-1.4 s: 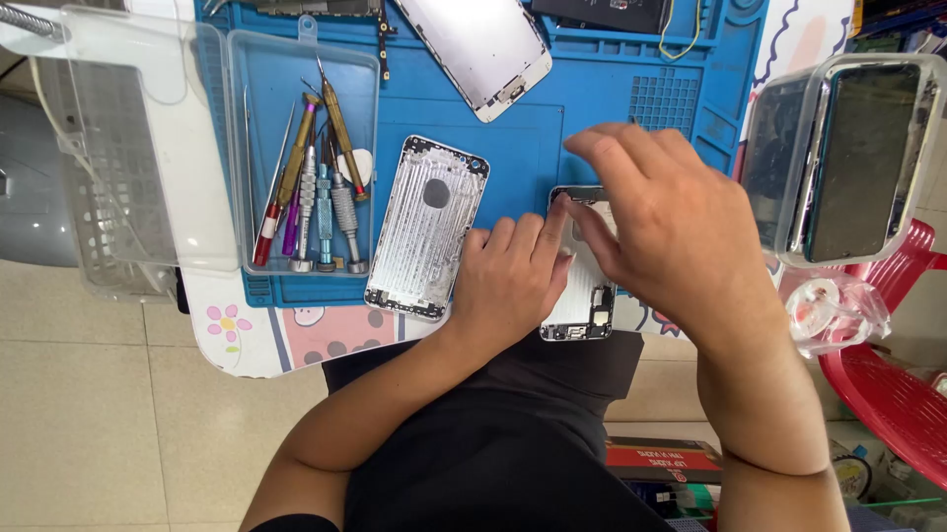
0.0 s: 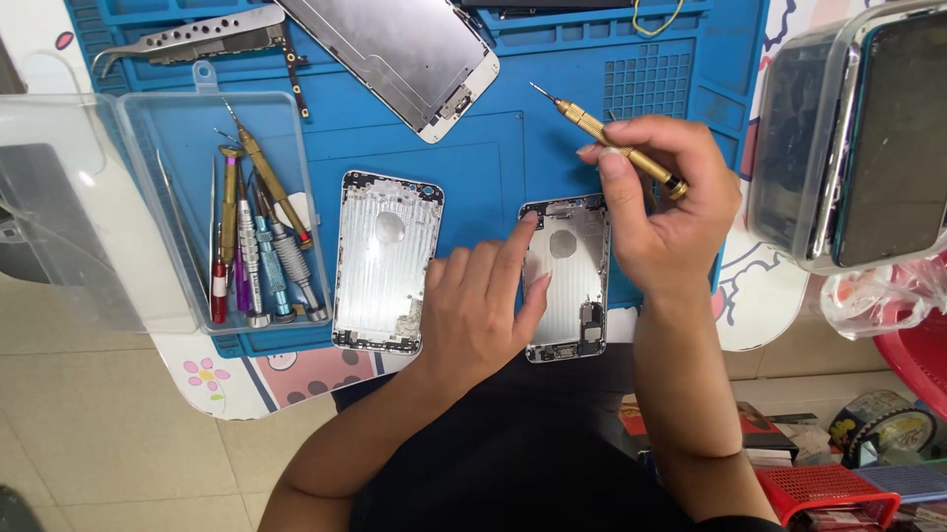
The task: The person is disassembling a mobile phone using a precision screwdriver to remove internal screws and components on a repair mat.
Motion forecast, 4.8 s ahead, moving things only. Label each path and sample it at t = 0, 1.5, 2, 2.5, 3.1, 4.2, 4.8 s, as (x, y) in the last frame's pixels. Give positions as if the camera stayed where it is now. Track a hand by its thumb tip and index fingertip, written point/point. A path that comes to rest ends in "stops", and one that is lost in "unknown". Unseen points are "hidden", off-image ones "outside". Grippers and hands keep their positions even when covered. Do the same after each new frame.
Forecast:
gold precision screwdriver with gold cap: (614, 145) (548, 156) (590, 162) (624, 186) (607, 188) (618, 230) (614, 233)
left hand: (543, 276)/(530, 214) (554, 291)/(538, 238) (552, 292)/(541, 241) (551, 291)/(541, 240) (556, 294)/(547, 244) (536, 285)/(523, 274) (531, 283)/(521, 277)
right hand: (610, 150)/(623, 140) (528, 225)/(534, 165) (585, 211)/(572, 162) (639, 198)/(608, 173) (620, 184)/(595, 178) (668, 211)/(615, 223) (665, 214)/(613, 226)

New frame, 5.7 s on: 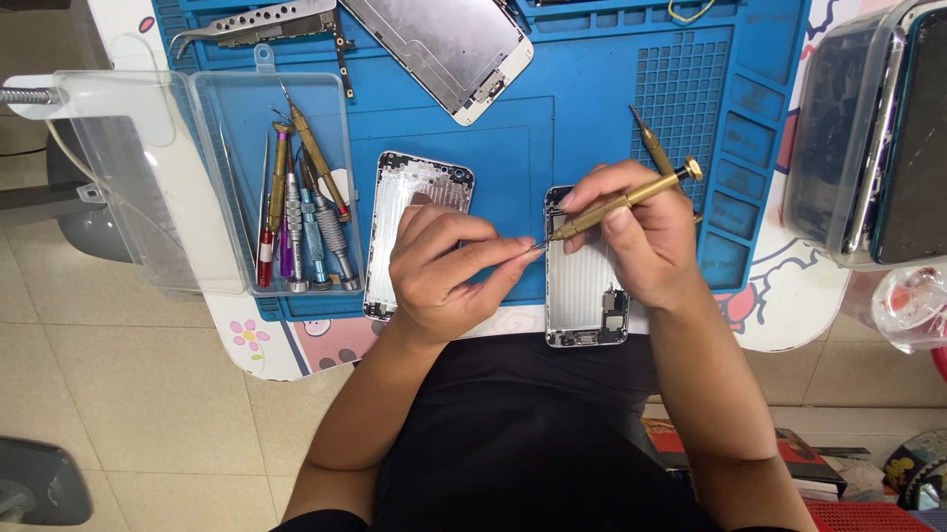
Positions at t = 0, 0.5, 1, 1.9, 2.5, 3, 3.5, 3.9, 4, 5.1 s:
gold precision screwdriver with gold cap: (620, 204) (619, 208) (617, 207) (646, 199) (621, 201) (609, 202) (578, 231) (581, 224) (576, 219) hidden
left hand: (537, 254)/(525, 245) (538, 259)/(520, 236) (534, 252)/(521, 245) (529, 263)/(521, 207) (522, 254)/(513, 201) (524, 249)/(515, 194) (530, 266)/(522, 200) (530, 269)/(529, 209) stops
right hand: (610, 208)/(578, 199) (608, 216)/(580, 211) (611, 209)/(583, 209) (610, 201)/(611, 189) (580, 198)/(584, 193) (568, 193)/(575, 189) (539, 214)/(536, 200) (549, 223)/(586, 190) (550, 222)/(580, 196) (531, 238)/(544, 196)

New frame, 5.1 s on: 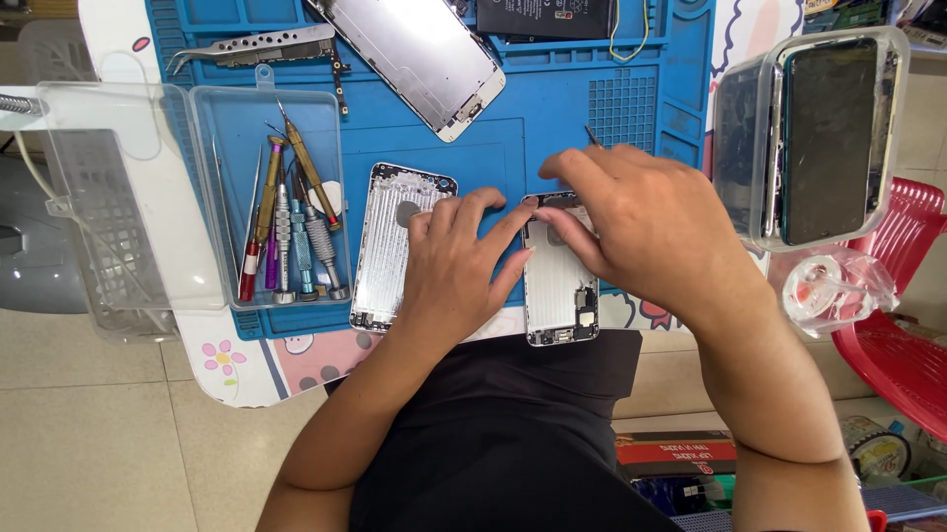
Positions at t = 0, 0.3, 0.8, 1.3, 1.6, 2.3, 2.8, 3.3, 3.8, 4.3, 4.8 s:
gold precision screwdriver with gold cap: hidden hidden (580, 207) (582, 176) (580, 186) (609, 223) (614, 244) (608, 240) (605, 237) (612, 240) (616, 245)
left hand: (531, 258)/(531, 202) (529, 255)/(532, 203) (529, 253)/(532, 203) (530, 247)/(519, 189) (529, 245)/(518, 180) (517, 231)/(502, 210) (539, 262)/(530, 235) (534, 254)/(525, 244) (533, 248)/(524, 238) (535, 253)/(524, 247) (534, 255)/(526, 248)
right hand: (543, 217)/(555, 176) (546, 218)/(566, 201) (569, 216)/(588, 204) (588, 189)/(581, 172) (578, 194)/(579, 178) (638, 242)/(619, 223) (659, 255)/(633, 232) (650, 250)/(624, 228) (651, 250)/(625, 225) (669, 252)/(632, 229) (676, 254)/(639, 233)

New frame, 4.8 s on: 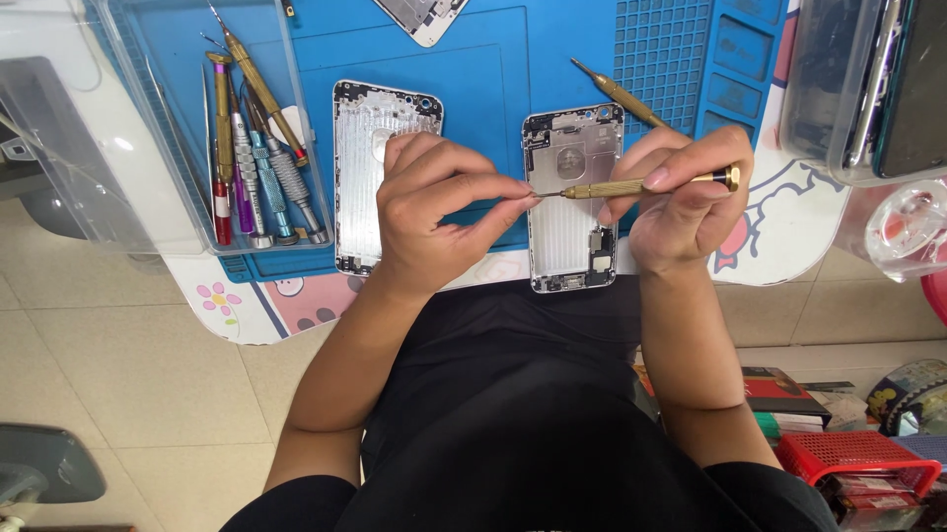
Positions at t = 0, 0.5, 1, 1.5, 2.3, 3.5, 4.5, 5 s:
gold precision screwdriver with gold cap: (636, 186) (628, 186) (626, 184) (623, 174) (621, 124) (592, 147) (550, 150) (539, 155)
left hand: (532, 199)/(518, 191) (533, 203)/(520, 193) (531, 203)/(518, 192) (531, 201)/(517, 193) (516, 180)/(509, 124) (514, 184)/(507, 125) (517, 194)/(506, 140) (515, 194)/(508, 137)
right hand: (716, 201)/(670, 169) (697, 202)/(656, 167) (696, 197)/(655, 167) (599, 183)/(599, 165) (588, 130)/(586, 118) (540, 141)/(560, 134) (529, 165)/(535, 116) (523, 169)/(530, 132)

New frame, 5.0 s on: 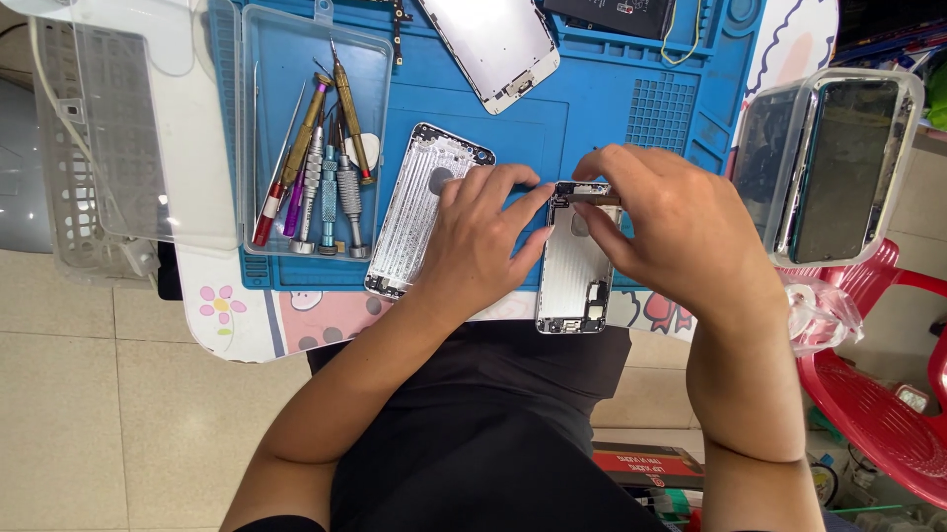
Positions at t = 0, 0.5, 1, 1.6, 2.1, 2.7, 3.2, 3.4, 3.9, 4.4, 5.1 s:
gold precision screwdriver with gold cap: (595, 198) (603, 197) (605, 198) (608, 207) (605, 202) (627, 228) (725, 183) (736, 178) (766, 225) (752, 170) (740, 185)
left hand: (546, 235)/(550, 188) (548, 234)/(550, 187) (547, 232)/(548, 187) (548, 230)/(550, 183) (541, 212)/(551, 180) (543, 212)/(557, 177) (550, 213)/(561, 177) (550, 206)/(561, 171) (560, 203)/(567, 162) (577, 284)/(542, 295) (591, 338)/(564, 354)
right hand: (578, 208)/(593, 180) (562, 194)/(584, 171) (571, 189)/(585, 167) (567, 200)/(577, 173) (573, 204)/(597, 193) (601, 234)/(601, 215) (691, 258)/(724, 178) (677, 260)/(722, 182) (709, 290)/(778, 224) (693, 246)/(749, 176) (697, 247)/(738, 176)

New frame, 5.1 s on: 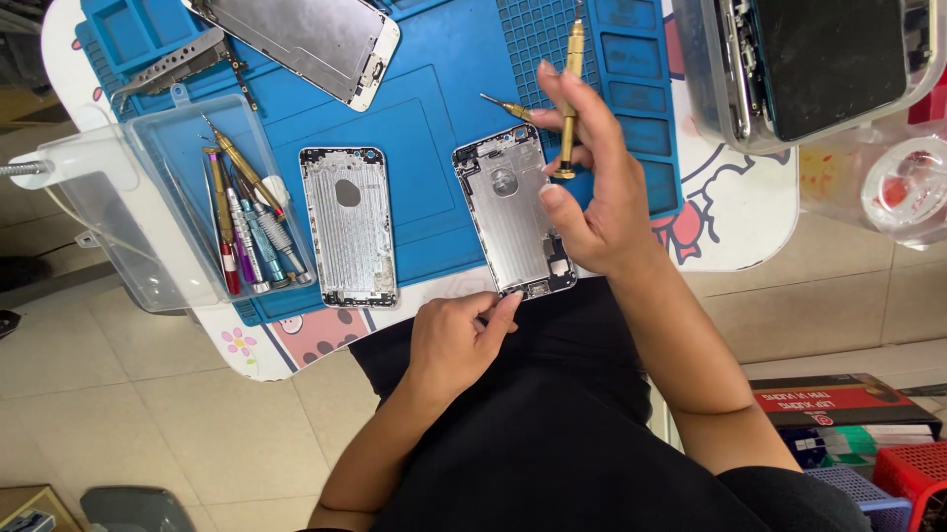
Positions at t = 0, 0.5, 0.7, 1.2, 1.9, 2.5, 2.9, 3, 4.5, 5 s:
silver phone back housing with black components: (515, 214) (482, 209) (507, 214) (514, 246) (430, 267) (430, 255) (420, 250) (417, 251) (426, 238) (426, 238)
gold precision screwdriver with gold cap: (571, 96) (559, 109) (556, 127) (540, 137) (490, 155) (516, 200) (551, 182) (582, 175) (595, 144) (603, 135)
gold precision screwdriver with blue band: (536, 121) (536, 121) (531, 136) (521, 174) (504, 232) (527, 227) (578, 209) (594, 193) (598, 130) (607, 120)
left hand: (518, 300)/(504, 320) (443, 289)/(461, 314) (456, 295)/(474, 316) (431, 279)/(480, 269) (337, 257)/(427, 231) (338, 252)/(433, 233) (336, 249)/(428, 231) (336, 250)/(426, 234) (360, 229)/(440, 207) (363, 229)/(439, 205)
right hand: (542, 184)/(576, 84) (534, 193)/(561, 103) (528, 198)/(548, 123) (513, 192)/(543, 129) (487, 230)/(476, 159) (530, 235)/(493, 199) (560, 209)/(530, 182) (592, 194)/(562, 170) (599, 157)/(577, 144) (595, 157)/(586, 129)

